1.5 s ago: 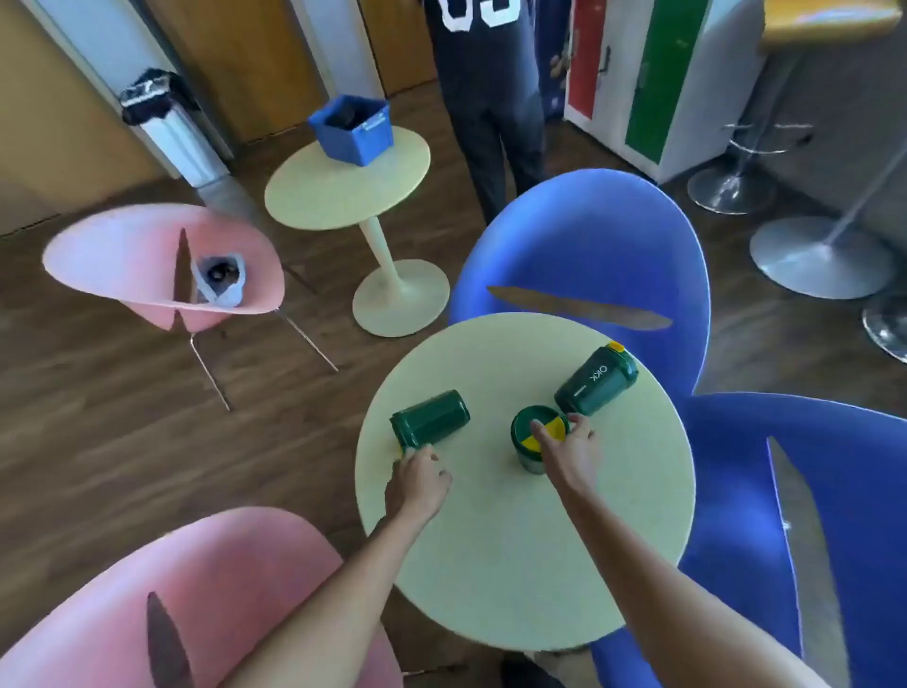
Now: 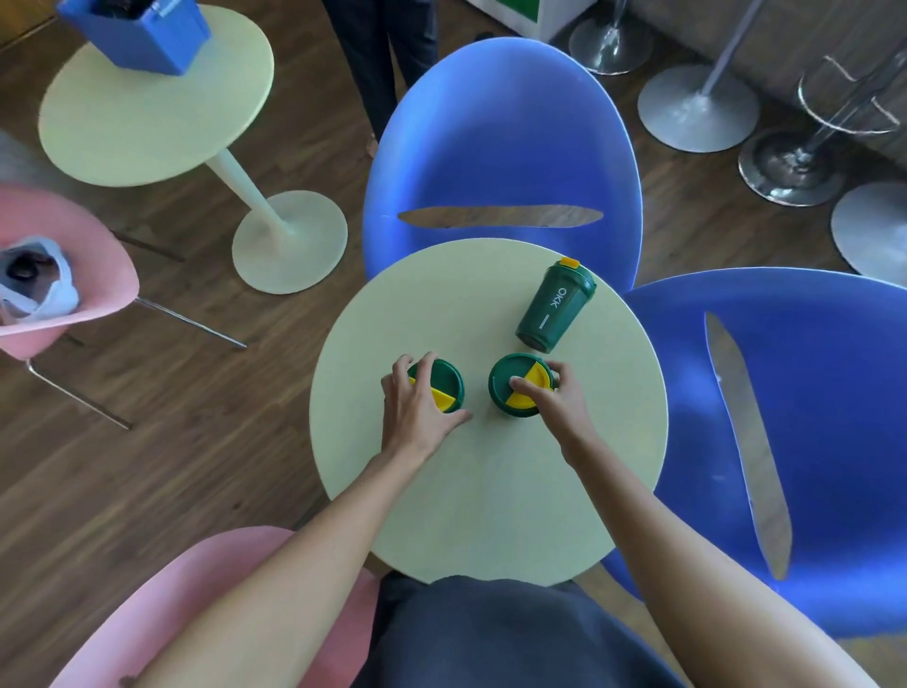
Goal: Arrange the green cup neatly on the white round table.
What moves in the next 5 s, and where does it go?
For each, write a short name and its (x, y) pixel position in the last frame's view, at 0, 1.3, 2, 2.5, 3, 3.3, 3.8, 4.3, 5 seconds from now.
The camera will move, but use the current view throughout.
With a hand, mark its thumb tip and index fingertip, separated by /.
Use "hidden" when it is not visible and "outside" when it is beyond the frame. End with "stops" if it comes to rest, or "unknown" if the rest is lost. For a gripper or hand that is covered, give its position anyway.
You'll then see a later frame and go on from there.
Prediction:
green cup with yellow lid tab: (438, 386) (453, 374) stops
green cup with yellow lid tab: (556, 305) (556, 305) (556, 305) (556, 305) (548, 305) (520, 310) (505, 330) (498, 329) (494, 332)
left hand: (469, 412)/(433, 355) (451, 379)/(440, 349) stops
right hand: (511, 380)/(534, 365) (512, 379)/(532, 363) (507, 384)/(531, 371) (557, 307)/(579, 307) (540, 292)/(580, 281) (506, 310)/(542, 291) (508, 323)/(508, 301) (495, 317)/(479, 297) (493, 320)/(485, 301)

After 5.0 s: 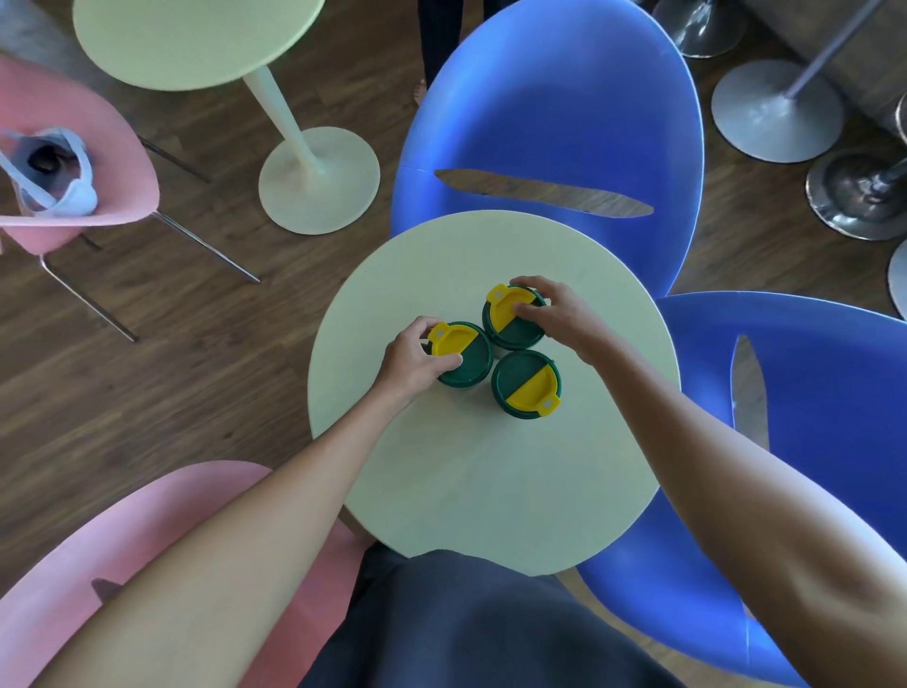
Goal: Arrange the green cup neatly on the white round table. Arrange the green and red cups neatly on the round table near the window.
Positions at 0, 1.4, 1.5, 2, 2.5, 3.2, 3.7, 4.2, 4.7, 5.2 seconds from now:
green cup with yellow lid tab: (461, 355) (478, 424) (478, 424) hidden hidden hidden hidden hidden hidden hidden
green cup with yellow lid tab: (514, 316) (538, 378) (538, 378) hidden hidden hidden hidden hidden hidden hidden
left hand: (462, 357)/(447, 327) (722, 544)/(727, 523) (863, 616)/(871, 597) outside outside outside outside outside outside outside
right hand: (517, 303)/(511, 282) (880, 619)/(849, 584) outside outside outside outside outside outside outside outside

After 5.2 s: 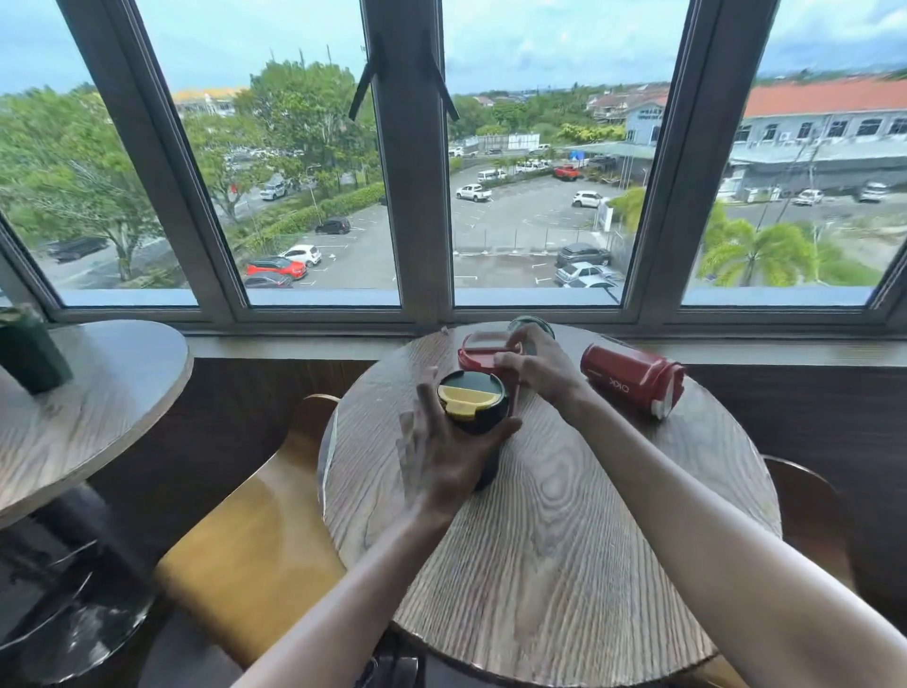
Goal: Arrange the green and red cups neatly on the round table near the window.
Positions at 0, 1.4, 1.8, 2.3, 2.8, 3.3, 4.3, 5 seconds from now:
green cup with yellow lid tab: (473, 423) (486, 431) stops
red cup with white lid tab: (488, 362) (491, 364) (495, 357) (499, 358) (499, 358) (499, 361) (499, 360) (518, 356)
green cup with yellow lid tab: (530, 329) (530, 329) (530, 329) (527, 345) (537, 345) (555, 364) (563, 380) (570, 370)
left hand: (525, 422)/(443, 369) (523, 463)/(467, 419) (447, 392)/(430, 365) (503, 357)/(499, 338) (506, 356)/(498, 336) (505, 355)/(499, 336) (506, 355)/(497, 336) (546, 352)/(553, 339)
right hand: (493, 359)/(502, 347) (496, 356)/(508, 342) (553, 347)/(555, 348) (509, 328)/(553, 327) (519, 350)/(561, 314) (531, 384)/(588, 327) (556, 403)/(577, 348) (627, 365)/(674, 358)

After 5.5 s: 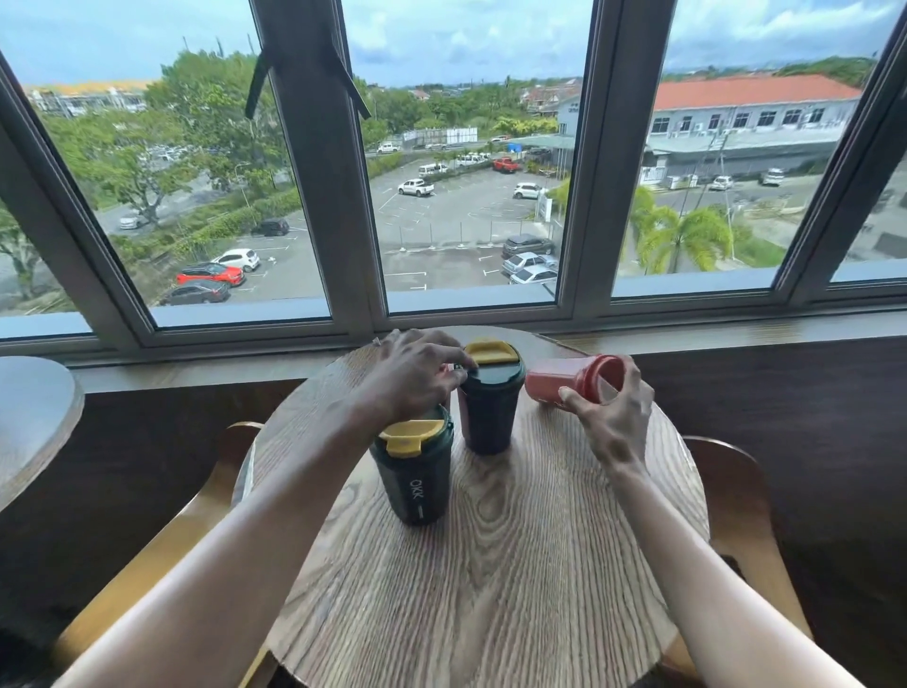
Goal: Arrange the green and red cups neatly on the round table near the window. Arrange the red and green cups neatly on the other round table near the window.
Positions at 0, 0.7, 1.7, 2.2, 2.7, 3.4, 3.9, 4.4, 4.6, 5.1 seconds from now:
red cup with white lid tab: (574, 383) (518, 459) (509, 451) (509, 455) (501, 480) hidden hidden hidden hidden hidden
left hand: (470, 370)/(482, 366) (449, 498)/(377, 436) (445, 514)/(402, 453) (448, 516)/(405, 460) (328, 569)/(325, 538) outside outside outside outside outside
right hand: (560, 389)/(618, 354) (488, 472)/(531, 400) (481, 504)/(527, 443) (479, 512)/(524, 458) (379, 579)/(386, 583) outside outside outside outside outside

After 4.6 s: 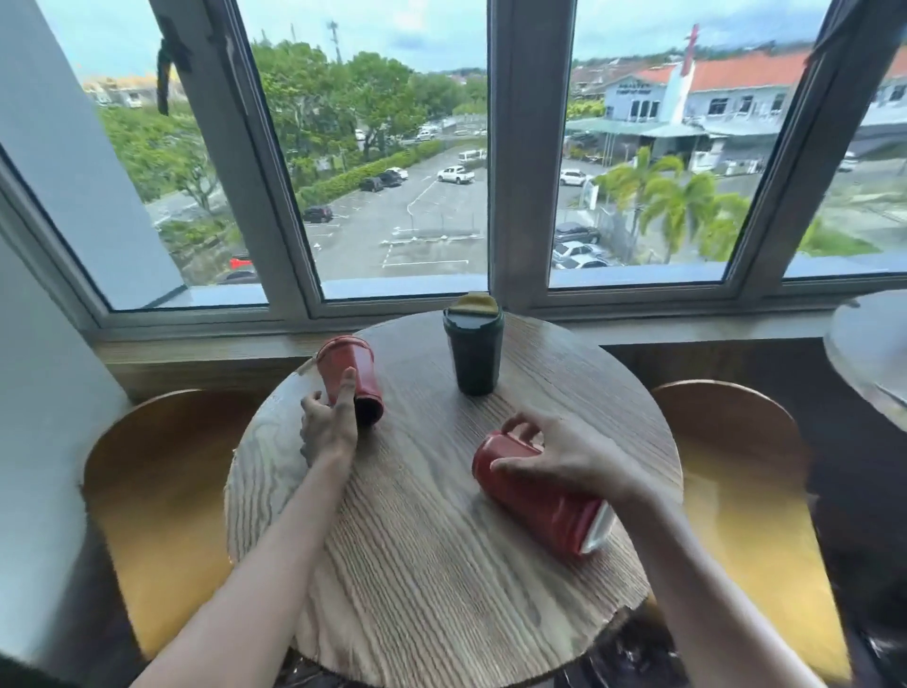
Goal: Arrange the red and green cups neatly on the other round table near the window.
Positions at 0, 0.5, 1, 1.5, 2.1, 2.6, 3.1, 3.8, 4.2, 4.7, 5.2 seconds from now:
red cup with white lid tab: (350, 379) (370, 380) (399, 392) (411, 398) (421, 398) (424, 398) (416, 395) (413, 393) (413, 393) (406, 395) (402, 394)
red cup with white lid tab: (541, 494) (516, 470) (490, 451) (487, 454) (487, 454) (487, 454) (487, 454) (476, 441) (480, 430) (467, 400) (464, 399)
green cup with yellow lid tab: (475, 345) (475, 345) (475, 345) (475, 345) (456, 342) (426, 336) (425, 337) (415, 335) stops
left hand: (346, 369)/(320, 394) (379, 374)/(358, 392) (422, 430)/(366, 382) (430, 436)/(373, 386) (438, 438)/(390, 395) (435, 433)/(391, 391) (429, 429)/(385, 391) (426, 429)/(388, 395) (425, 430)/(388, 395) (420, 427)/(389, 392) (415, 425)/(386, 393)
right hand: (490, 468)/(500, 434) (482, 472)/(511, 424) (457, 440)/(495, 413) (466, 356)/(493, 365) (454, 317)/(463, 329) (422, 325)/(440, 338) (431, 315)/(441, 338) (433, 492)/(472, 422) (442, 469)/(495, 406) (414, 374)/(488, 338) (442, 419)/(491, 366)

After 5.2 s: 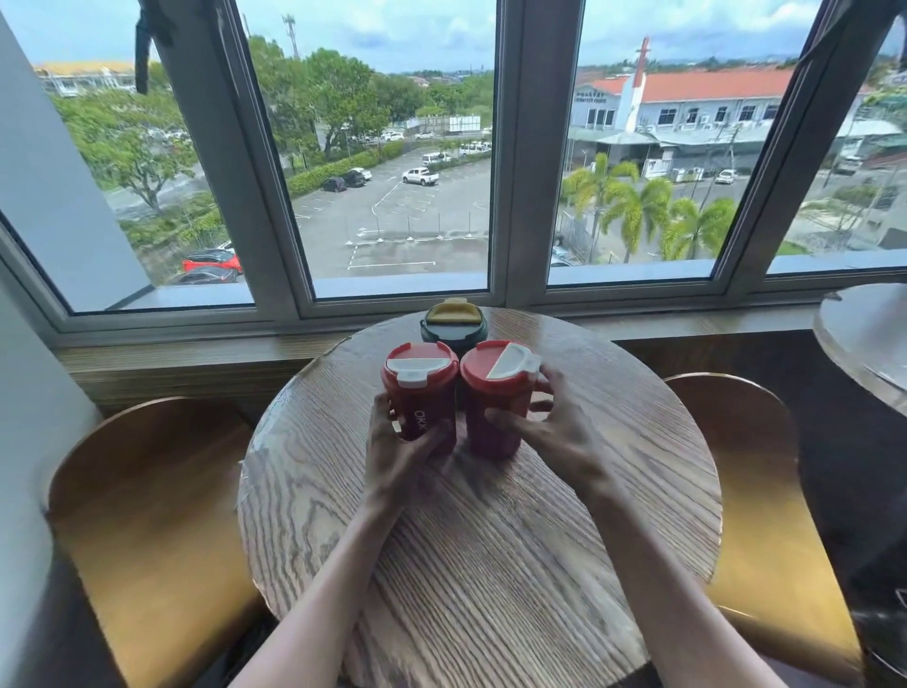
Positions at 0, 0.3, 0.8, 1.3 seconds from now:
right hand: (484, 418)/(525, 362) (489, 449)/(507, 390) (473, 435)/(510, 397) (479, 440)/(513, 387)

